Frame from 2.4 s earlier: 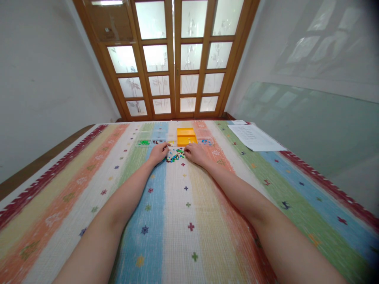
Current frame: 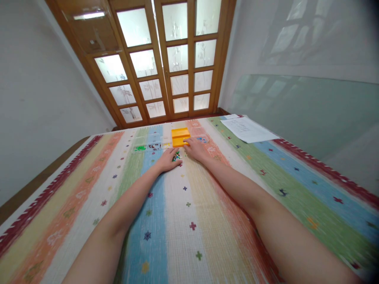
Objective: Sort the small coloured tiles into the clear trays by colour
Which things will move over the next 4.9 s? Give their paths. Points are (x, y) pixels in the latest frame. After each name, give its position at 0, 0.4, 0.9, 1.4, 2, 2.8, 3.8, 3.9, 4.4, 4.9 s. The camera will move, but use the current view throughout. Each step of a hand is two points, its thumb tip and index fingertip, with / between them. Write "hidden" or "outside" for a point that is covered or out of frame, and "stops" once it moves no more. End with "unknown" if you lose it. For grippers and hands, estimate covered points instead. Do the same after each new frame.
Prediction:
pile of small coloured tiles: (176, 157) (176, 156) (175, 155) (175, 155) (170, 156) (169, 156) (174, 156) stops
left hand: (181, 161)/(181, 149) (190, 160)/(189, 152) (186, 153)/(187, 154) (177, 157)/(178, 153) (168, 159)/(169, 152) (163, 154)/(166, 153) (168, 155)/(170, 156) (168, 155)/(171, 156) (170, 158)/(173, 157) (170, 159)/(173, 158)
right hand: (186, 146)/(183, 142) (187, 143)/(184, 141) (188, 141)/(185, 140) (185, 144)/(183, 144) (178, 159)/(172, 155) (176, 160)/(173, 161) (200, 137)/(197, 136) (200, 137)/(196, 136) (192, 142)/(189, 142) (178, 157)/(175, 157)

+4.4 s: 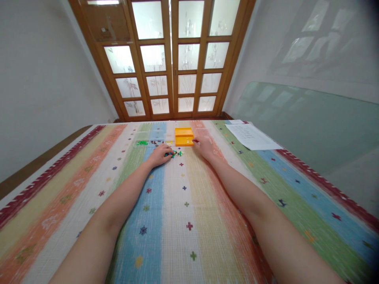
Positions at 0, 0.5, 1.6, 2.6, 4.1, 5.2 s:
left hand: (171, 156)/(175, 155) (172, 157)/(175, 157) (168, 150)/(170, 150) (154, 143)/(157, 142) (168, 152)/(171, 153) (168, 155)/(171, 155)
right hand: (195, 143)/(192, 142) (180, 156)/(177, 156) (181, 156)/(179, 155) (181, 156)/(178, 155) (190, 145)/(187, 143) (182, 152)/(181, 153)

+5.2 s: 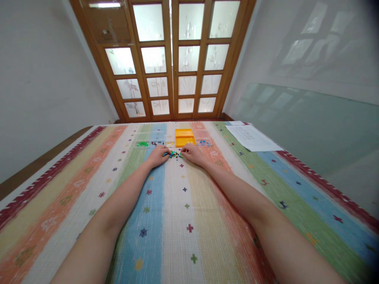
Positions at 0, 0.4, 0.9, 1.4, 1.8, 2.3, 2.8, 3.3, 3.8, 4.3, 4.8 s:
left hand: (169, 156)/(172, 155) (170, 156)/(172, 156) (168, 152)/(170, 153) (166, 149)/(167, 149) (162, 145)/(163, 146) (155, 143)/(155, 143) (175, 150)/(176, 150) (176, 150)/(178, 150) (181, 161)/(184, 162) (176, 156)/(178, 156) (171, 153)/(172, 153)
right hand: (183, 153)/(181, 154) (179, 159)/(178, 161) (199, 141)/(196, 141) (204, 140)/(201, 137) (198, 143)/(195, 141) (194, 145)/(190, 144) (179, 153)/(179, 153) (180, 152)/(179, 153) (204, 138)/(202, 139) (186, 154)/(185, 156) (184, 157)/(183, 158)

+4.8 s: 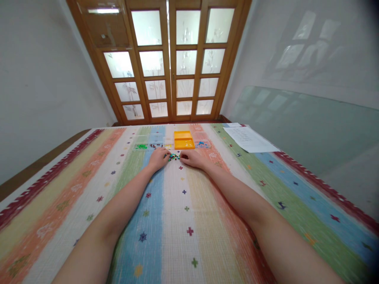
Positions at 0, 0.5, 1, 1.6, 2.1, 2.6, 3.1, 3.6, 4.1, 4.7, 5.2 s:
left hand: (170, 155)/(171, 156) (170, 155)/(172, 156) (171, 156)/(172, 157) (171, 156)/(173, 157) (171, 156)/(173, 157) (171, 156)/(173, 157) (171, 156)/(173, 157) (173, 159)/(175, 159) (173, 159)/(173, 159) (152, 145)/(154, 144) (140, 145)/(139, 141)
right hand: (183, 160)/(182, 160) (192, 145)/(190, 144) (193, 142)/(193, 139) (184, 156)/(183, 157) (188, 149)/(187, 149) (191, 144)/(190, 138) (185, 151)/(183, 151) (185, 155)/(182, 157) stops

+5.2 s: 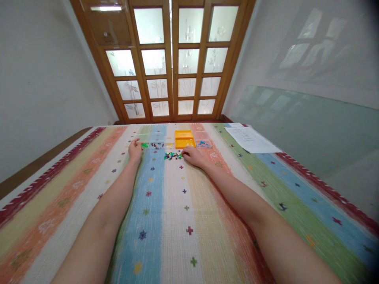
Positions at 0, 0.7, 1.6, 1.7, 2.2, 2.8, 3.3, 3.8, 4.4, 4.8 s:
left hand: (140, 144)/(140, 139) (164, 155)/(165, 155) (171, 158)/(172, 158) (171, 158)/(172, 158) (171, 156)/(171, 157) (154, 146)/(154, 145) (155, 146)/(154, 140) (158, 147)/(160, 144) (161, 150)/(163, 146) (161, 150)/(164, 147)
right hand: (185, 155)/(182, 157) (185, 155)/(181, 156) (179, 160)/(175, 159) (178, 160)/(175, 160) (179, 160)/(177, 160) (179, 159)/(178, 160) (178, 159)/(176, 159) (176, 161)/(170, 159) stops

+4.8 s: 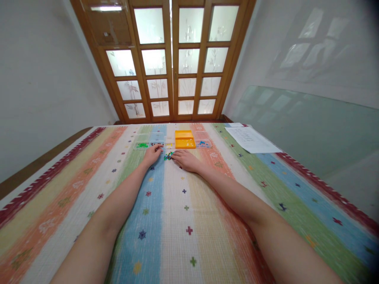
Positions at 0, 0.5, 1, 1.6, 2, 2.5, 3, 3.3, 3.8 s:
left hand: (161, 150)/(164, 147) (163, 151)/(165, 148) (163, 151)/(165, 148) (164, 153)/(167, 151) (164, 152)/(166, 151) (163, 156)/(165, 157) (165, 159)/(168, 158) (168, 159)/(168, 158) (171, 157)/(171, 158)
right hand: (174, 162)/(170, 159) (174, 162)/(168, 158) (174, 162)/(170, 159) (198, 140)/(195, 139) (201, 143)/(198, 138) (198, 143)/(195, 140) (195, 146)/(191, 143) stops

